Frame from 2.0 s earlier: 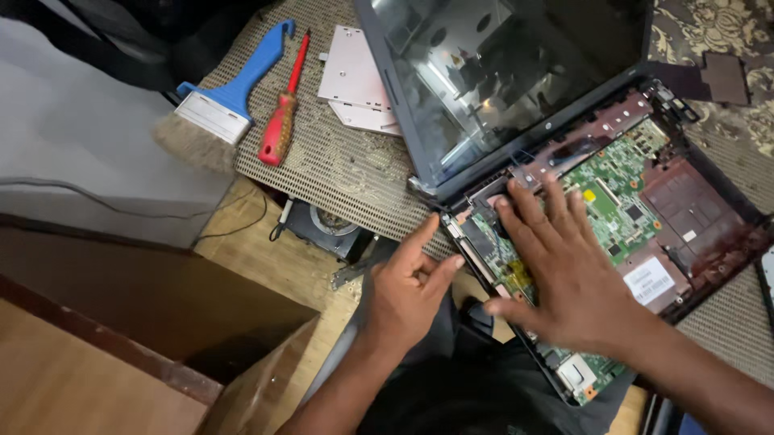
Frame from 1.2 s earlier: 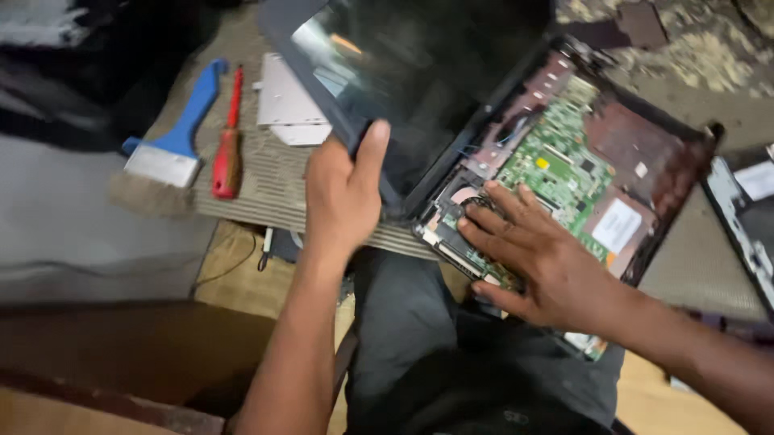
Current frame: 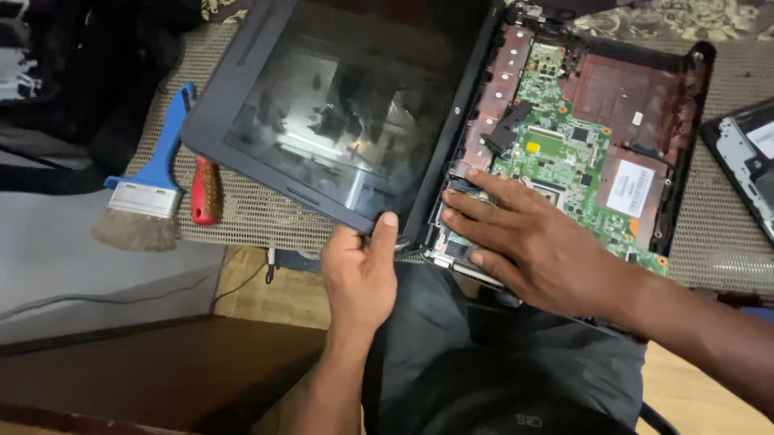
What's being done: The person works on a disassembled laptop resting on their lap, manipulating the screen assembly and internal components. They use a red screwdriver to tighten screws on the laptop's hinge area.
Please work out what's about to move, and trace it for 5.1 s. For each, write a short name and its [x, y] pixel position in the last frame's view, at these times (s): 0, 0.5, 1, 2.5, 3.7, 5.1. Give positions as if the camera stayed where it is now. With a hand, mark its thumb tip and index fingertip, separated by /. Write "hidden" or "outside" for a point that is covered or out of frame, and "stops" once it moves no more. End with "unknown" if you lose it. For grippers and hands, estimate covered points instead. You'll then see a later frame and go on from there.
open disassembled laptop: [484, 135] [477, 134] [473, 134] [467, 139] [498, 145] [504, 166]
left hand: [388, 225]/[379, 257] [393, 220]/[402, 270] [396, 220]/[401, 272] [395, 209]/[402, 263] [499, 291]/[502, 283] [525, 291]/[503, 277]
right hand: [477, 267]/[446, 221] [466, 290]/[439, 218] [458, 280]/[440, 214] [448, 300]/[432, 219] [511, 257]/[462, 222] [592, 317]/[715, 264]

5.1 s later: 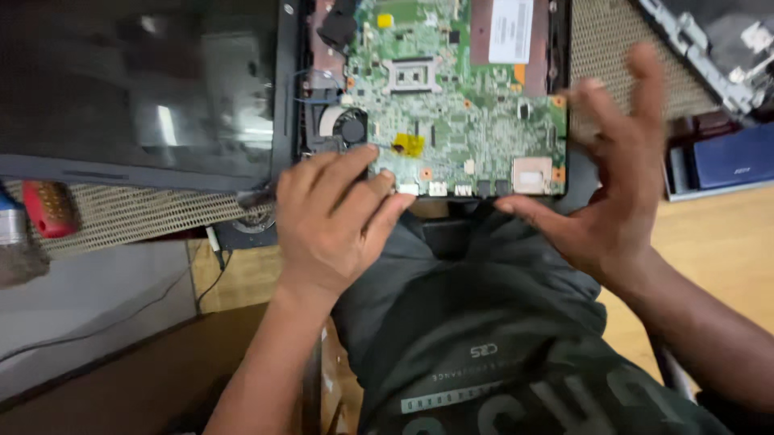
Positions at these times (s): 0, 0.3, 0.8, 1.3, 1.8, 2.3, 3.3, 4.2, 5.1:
open disassembled laptop: [339, 54] [349, 99] [358, 161] [403, 178] [385, 128] [334, 2] outside [337, 14] [350, 63]
left hand: [415, 198]/[388, 190] [415, 202]/[389, 190] [387, 183]/[403, 179] [377, 183]/[387, 174] [387, 175]/[398, 159] [451, 184]/[403, 174] [440, 173]/[417, 79] [427, 164]/[404, 103] [483, 204]/[493, 222]
right hand: [497, 203]/[595, 98] [593, 195]/[544, 189] [524, 191]/[556, 130] [511, 167]/[567, 177] [513, 175]/[560, 113] [549, 54]/[553, 18] outside [396, 121]/[366, 41] [377, 170]/[347, 84]

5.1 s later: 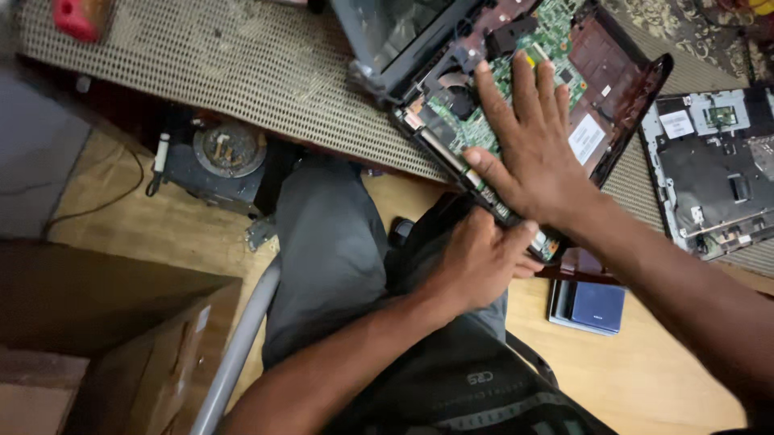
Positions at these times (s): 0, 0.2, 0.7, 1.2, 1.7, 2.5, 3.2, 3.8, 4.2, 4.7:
open disassembled laptop: [502, 60] [494, 39] [491, 44] [485, 43] [474, 42] [500, 39] [517, 37] [528, 23] [518, 34] [539, 15]
left hand: [535, 230]/[527, 251] [507, 217]/[508, 231] [498, 205]/[495, 250] [494, 209]/[478, 216] [436, 169]/[420, 163] [437, 158]/[428, 161] [453, 155]/[430, 189] [415, 120]/[412, 99] [394, 65]/[370, 64] outside
right hand: [469, 158]/[484, 76] [471, 159]/[484, 74] [453, 144]/[474, 56] [454, 160]/[467, 128] [442, 143]/[472, 130] [442, 114]/[465, 128] [570, 140]/[584, 137] [549, 148]/[561, 120] [545, 157]/[545, 116] [531, 167]/[544, 113]

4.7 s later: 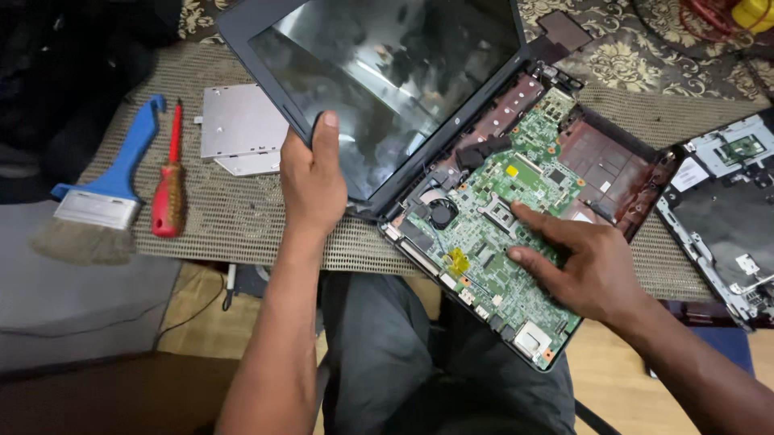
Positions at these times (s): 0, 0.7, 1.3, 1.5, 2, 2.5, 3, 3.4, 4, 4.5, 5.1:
open disassembled laptop: [478, 147] [471, 144] [468, 125] [469, 128] [468, 127] [470, 136] [464, 150] [460, 153] [481, 138] [488, 141] [483, 146]
left hand: [326, 125]/[335, 126] [333, 133]/[338, 157] [320, 137]/[330, 172] [320, 135]/[341, 156] [324, 139]/[342, 138] [323, 136]/[338, 120] [330, 143]/[348, 132] [327, 143]/[341, 119] [344, 142]/[347, 127] [340, 148]/[333, 123] [344, 150]/[338, 121]
right hand: [513, 261]/[516, 209] [513, 260]/[522, 215] [426, 188]/[424, 175] [430, 177]/[429, 158] [444, 184]/[436, 163] [528, 368]/[574, 243] [518, 350]/[529, 273] [518, 343]/[519, 265] [525, 353]/[558, 259] [516, 349]/[527, 266] [515, 352]/[516, 265]

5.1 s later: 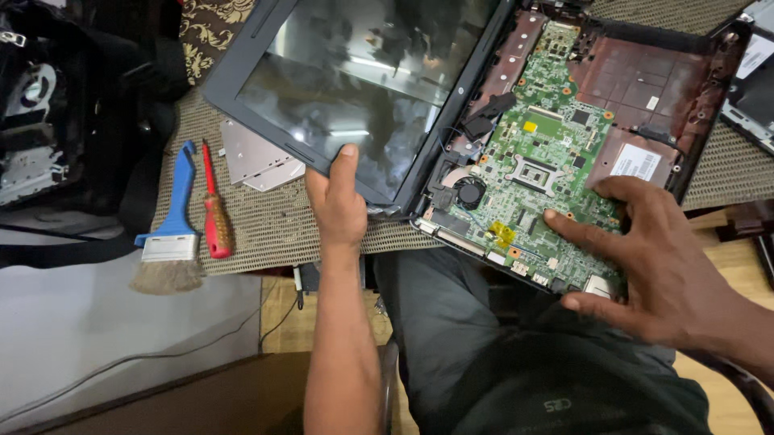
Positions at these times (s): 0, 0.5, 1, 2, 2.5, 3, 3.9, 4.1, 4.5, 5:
open disassembled laptop: [484, 111] [469, 99] [477, 111] [476, 114] [521, 109] [525, 125] [478, 157] [506, 161] [502, 175] [510, 168]
left hand: [345, 156]/[331, 128] [408, 229]/[425, 222] [449, 248]/[434, 226] [467, 234]/[485, 229] [509, 210]/[510, 174] [469, 115]/[485, 68] [535, 71]/[520, 54] [565, 73]/[549, 59] [560, 95]/[529, 93] [552, 112]/[529, 102]
right hand: [568, 309]/[549, 222] [582, 333]/[566, 231] [592, 344]/[577, 290] [551, 300]/[661, 253] [611, 307]/[624, 231] [636, 314]/[701, 235] [594, 307]/[623, 219] [605, 328]/[647, 244] [581, 353]/[631, 291] [581, 357]/[645, 265]

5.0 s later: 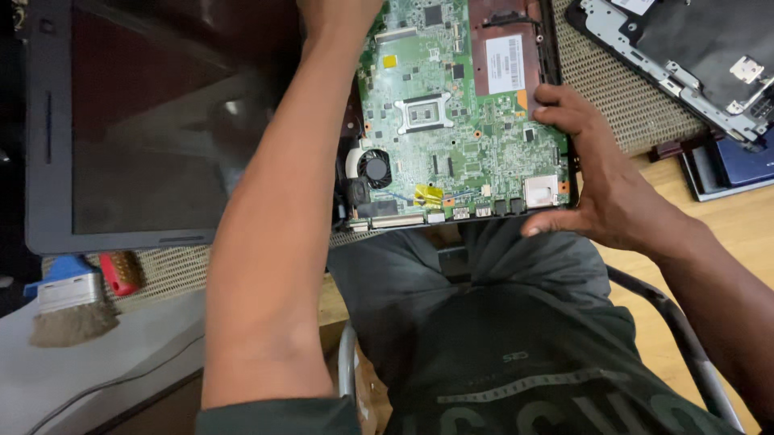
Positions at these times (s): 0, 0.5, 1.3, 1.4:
open disassembled laptop: [369, 97] [378, 96] [273, 152] [270, 151]
left hand: [378, 5]/[353, 7] [369, 92]/[354, 85] [251, 183]/[243, 185] [246, 185]/[238, 188]
right hand: [528, 242]/[538, 123] [528, 232]/[536, 120] [473, 160]/[434, 87] [471, 160]/[434, 86]

